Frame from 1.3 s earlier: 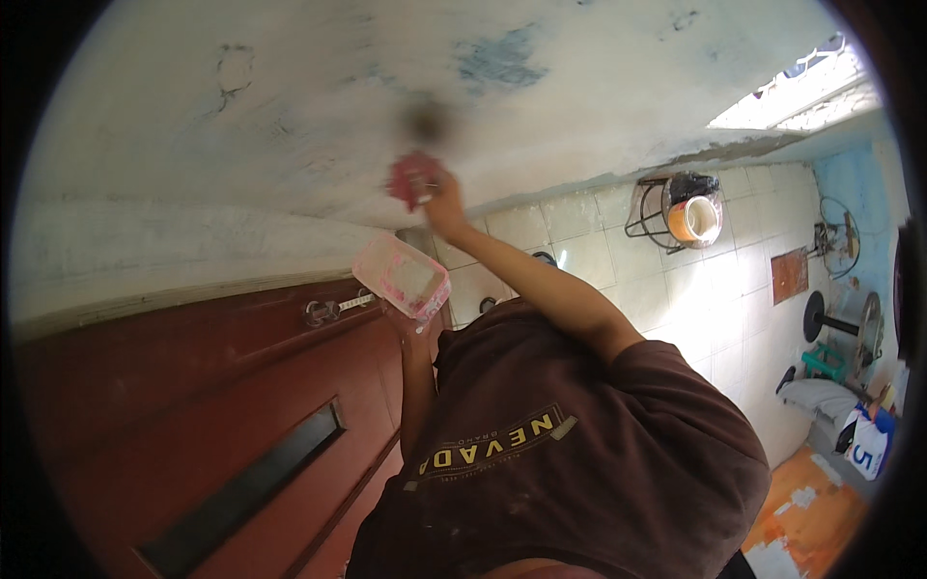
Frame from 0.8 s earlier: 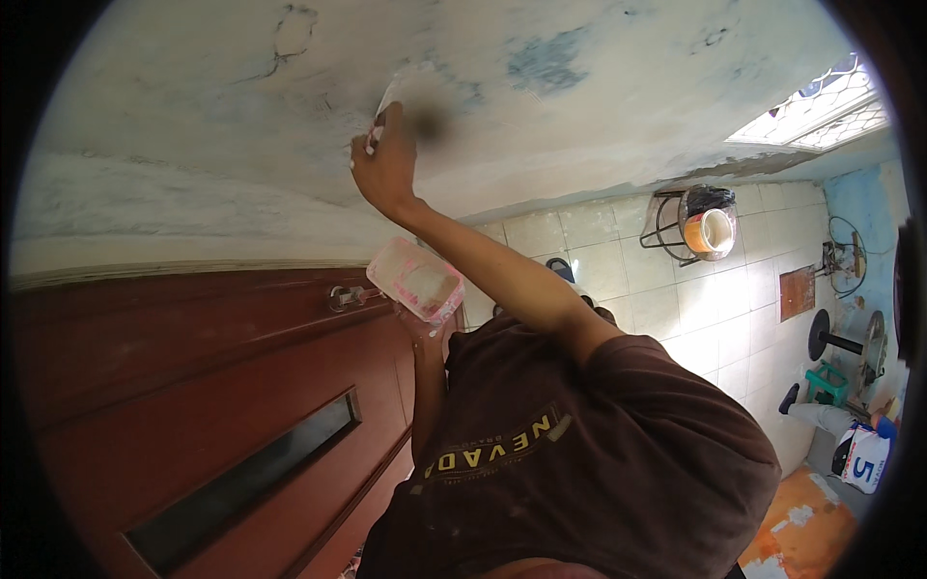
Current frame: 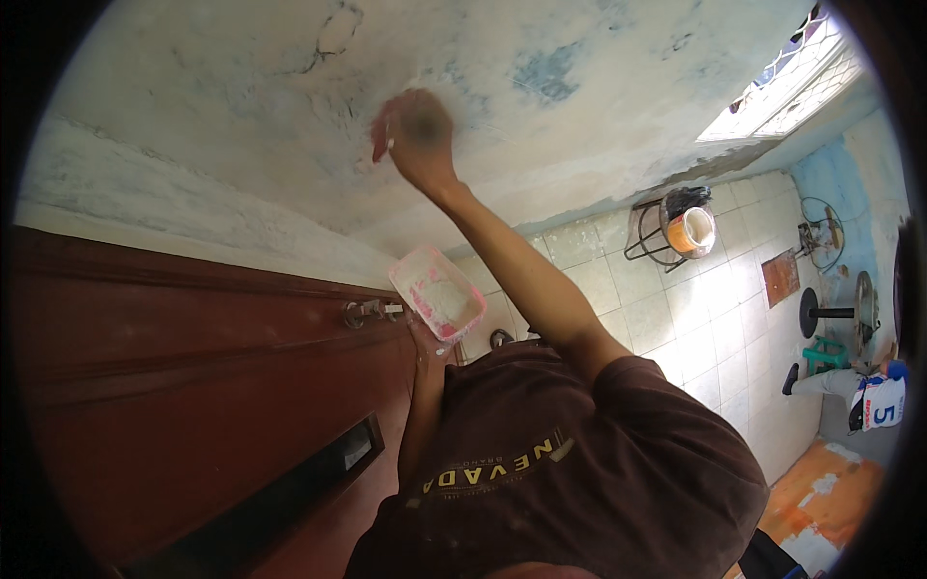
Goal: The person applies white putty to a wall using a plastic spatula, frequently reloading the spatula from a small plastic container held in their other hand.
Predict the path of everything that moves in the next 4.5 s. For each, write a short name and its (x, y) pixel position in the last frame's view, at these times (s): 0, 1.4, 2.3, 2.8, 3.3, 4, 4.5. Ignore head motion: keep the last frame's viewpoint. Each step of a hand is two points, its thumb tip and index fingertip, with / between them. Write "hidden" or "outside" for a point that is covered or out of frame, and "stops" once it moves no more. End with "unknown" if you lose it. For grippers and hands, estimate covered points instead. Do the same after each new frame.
red plastic putty spatula: (381, 130) (508, 116) (470, 83) (618, 134) (387, 149) (538, 92) (673, 96)
pink plastic putty container: (437, 292) (434, 318) (431, 293) (440, 281) (438, 288) (434, 280) (445, 271)
left hand: (407, 300)/(429, 280) (408, 317)/(431, 300) (403, 303)/(428, 285) (416, 286)/(431, 268) (411, 282)/(429, 265) (410, 283)/(429, 263) (454, 285)/(438, 261)
right hand: (394, 119)/(406, 108) (514, 120)/(517, 119) (469, 82)/(480, 63) (613, 130)/(607, 124) (406, 155)/(398, 137) (533, 97)/(539, 78) (675, 97)/(669, 88)

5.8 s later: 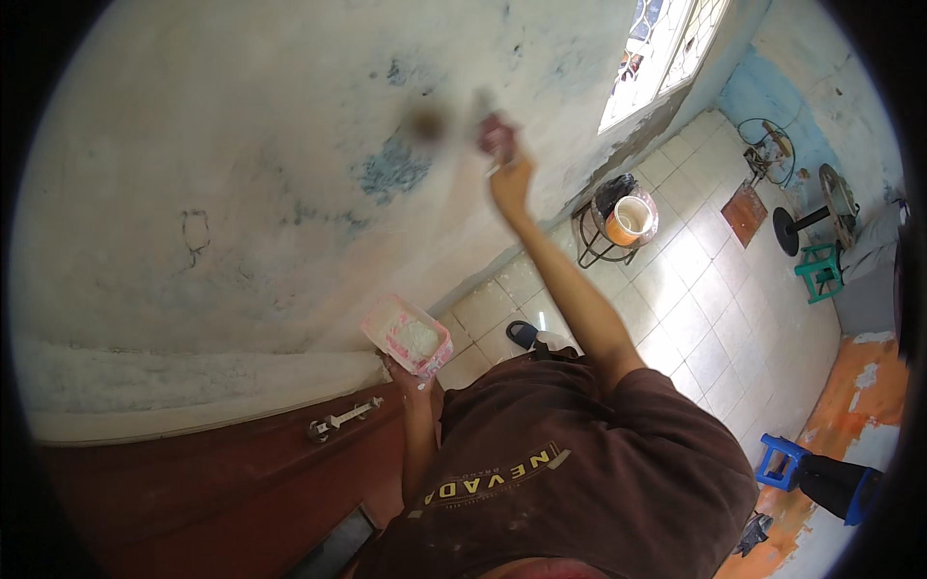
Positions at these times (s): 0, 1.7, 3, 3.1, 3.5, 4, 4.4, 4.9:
red plastic putty spatula: (494, 130) (578, 140) (546, 147) (599, 121) (470, 166) (603, 75) (554, 126) (538, 134)
pink plastic putty container: (406, 336) (415, 329) (438, 299) (438, 315) (491, 328) (519, 301) (515, 262) (517, 239)
left hand: (381, 345)/(395, 325) (399, 340)/(411, 316) (421, 308)/(430, 285) (420, 319)/(429, 294) (480, 339)/(484, 314) (537, 302)/(515, 290) (510, 270)/(506, 254) (506, 252)/(509, 232)
right hand: (493, 140)/(490, 124) (589, 135)/(584, 133) (547, 146)/(542, 132) (597, 119)/(594, 113) (486, 167)/(477, 151) (595, 76)/(598, 68) (564, 140)/(554, 114) (564, 146)/(546, 122)

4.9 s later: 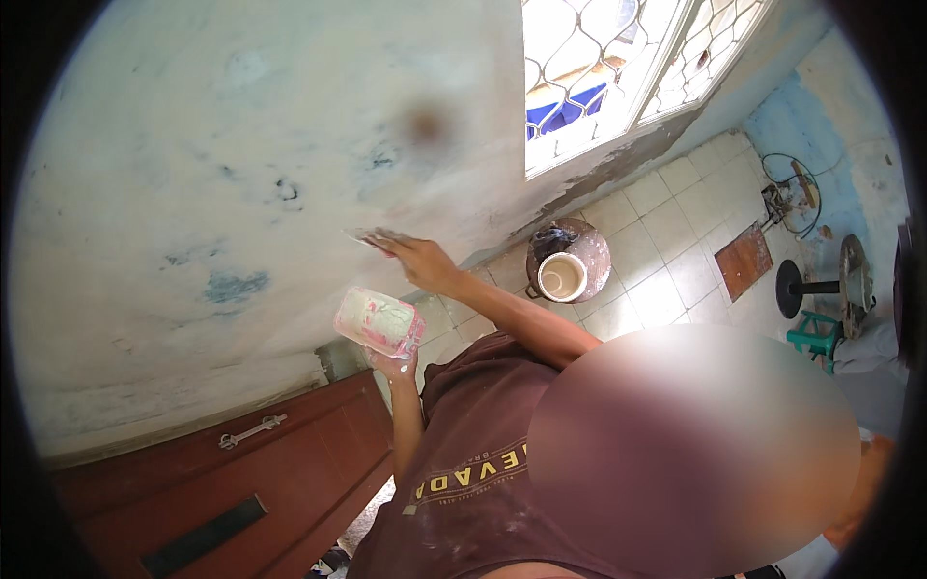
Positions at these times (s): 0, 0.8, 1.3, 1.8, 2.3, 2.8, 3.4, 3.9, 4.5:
red plastic putty spatula: (372, 240) (442, 179) (441, 193) (493, 173) (545, 156) (395, 247) (292, 304) (400, 122) (285, 64)
pink plastic putty container: (380, 321) (386, 327) (383, 348) (381, 353) (379, 348) (368, 363) (335, 370) (312, 367) (319, 345)
left hand: (363, 337)/(374, 313) (372, 339)/(383, 318) (367, 362)/(378, 339) (364, 367)/(375, 345) (363, 361)/(375, 337) (355, 380)/(361, 354) (321, 381)/(330, 360) (300, 375)/(307, 356) (303, 353)/(310, 330)
right hand: (413, 246)/(382, 225) (461, 194)/(443, 167) (449, 206)/(443, 179) (486, 176)/(497, 155) (530, 168)/(535, 150) (404, 257)/(387, 235) (323, 303)/(298, 291) (391, 127)/(409, 98) (298, 103)/(289, 58)

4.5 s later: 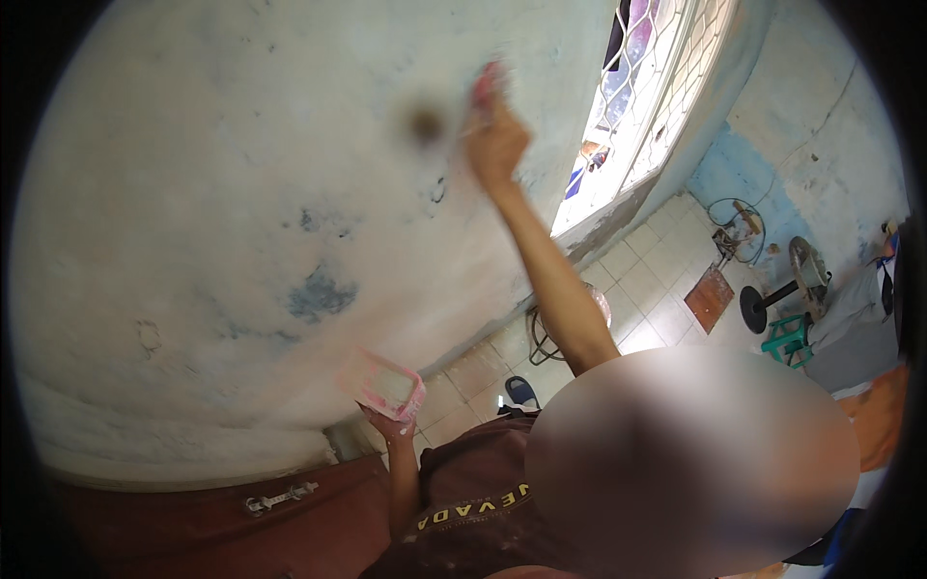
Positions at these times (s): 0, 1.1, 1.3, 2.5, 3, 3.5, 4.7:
red plastic putty spatula: (487, 87) (565, 128) (503, 129) (621, 95) (613, 83) (561, 139) (425, 188)
pink plastic putty container: (382, 385) (381, 402) (380, 402) (428, 387) (421, 403) (418, 408) (422, 420)
left hand: (365, 393)/(370, 371) (359, 410)/(371, 386) (360, 411)/(371, 387) (407, 404)/(420, 377) (399, 418)/(409, 390) (392, 422)/(405, 395) (399, 432)/(409, 407)
right hand: (484, 117)/(491, 84) (557, 135)/(559, 110) (497, 140)/(497, 118) (619, 94)/(614, 85) (595, 86)/(596, 60) (567, 147)/(562, 123) (457, 214)/(448, 168)

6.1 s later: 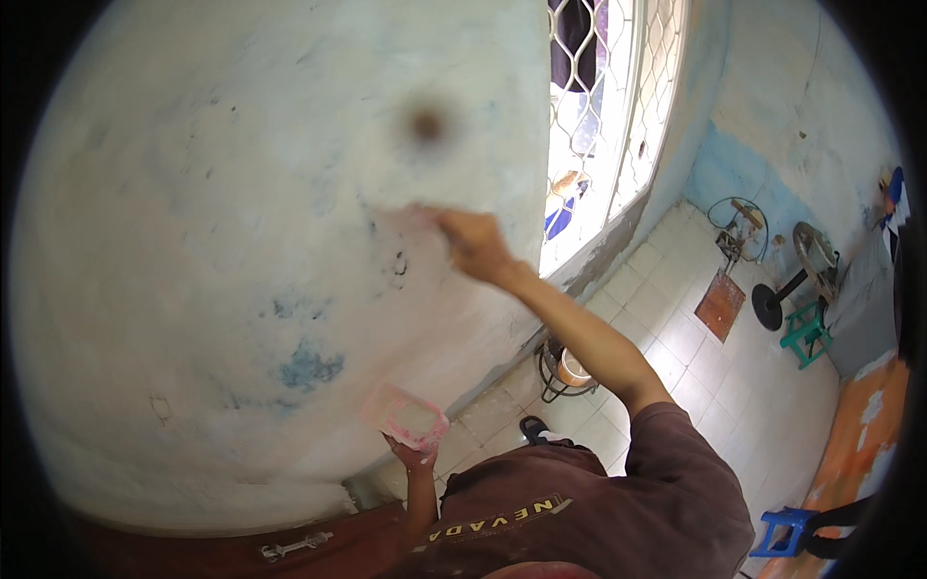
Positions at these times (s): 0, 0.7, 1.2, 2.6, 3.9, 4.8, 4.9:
red plastic putty spatula: (403, 219) (334, 220) (450, 103) (350, 228) (372, 297) (462, 333) (413, 344)
pink plastic putty container: (406, 417) (393, 431) (396, 430) (343, 489) (345, 482) (352, 495) (348, 506)
left hand: (381, 429)/(395, 408) (371, 438)/(384, 418) (372, 438)/(386, 418) (338, 494)/(349, 476) (321, 493)/(332, 472) (334, 512)/(342, 494) (332, 516)/(340, 497)
right hand: (444, 221)/(427, 207) (375, 216)/(344, 197) (465, 132)/(458, 103) (358, 257)/(344, 230) (369, 306)/(370, 285) (458, 337)/(459, 331) (422, 353)/(422, 346)

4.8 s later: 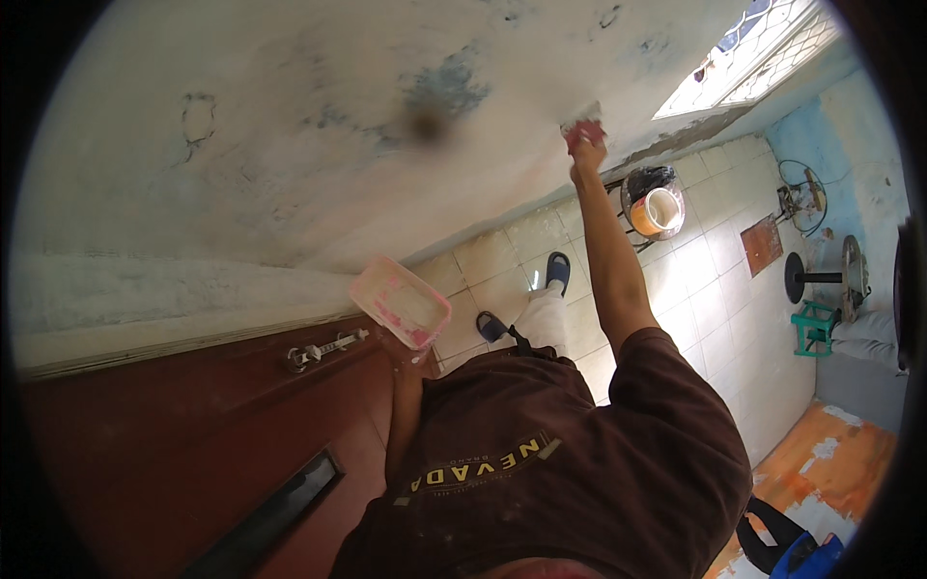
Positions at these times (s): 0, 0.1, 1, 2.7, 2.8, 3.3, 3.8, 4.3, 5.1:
red plastic putty spatula: (582, 129) (530, 121) (349, 162) (392, 222) (403, 222) (441, 114) (508, 192) (562, 194) (577, 177)
pink plastic putty container: (401, 303) (394, 317) (385, 315) (395, 329) (395, 332) (394, 309) (468, 231) (539, 227) (574, 242)
left hand: (374, 326)/(387, 301) (372, 331)/(383, 306) (392, 330)/(388, 310) (376, 346)/(380, 321) (375, 348)/(380, 323) (377, 325)/(380, 295) (418, 235)/(447, 202) (488, 217)/(511, 195) (526, 235)/(540, 212)
right hand: (578, 131)/(578, 125) (540, 134)/(541, 126) (365, 184)/(352, 162) (400, 216)/(391, 212) (411, 215)/(400, 213) (463, 111)/(444, 106) (516, 179)/(518, 180) (562, 175)/(560, 173) (574, 158)/(572, 156)

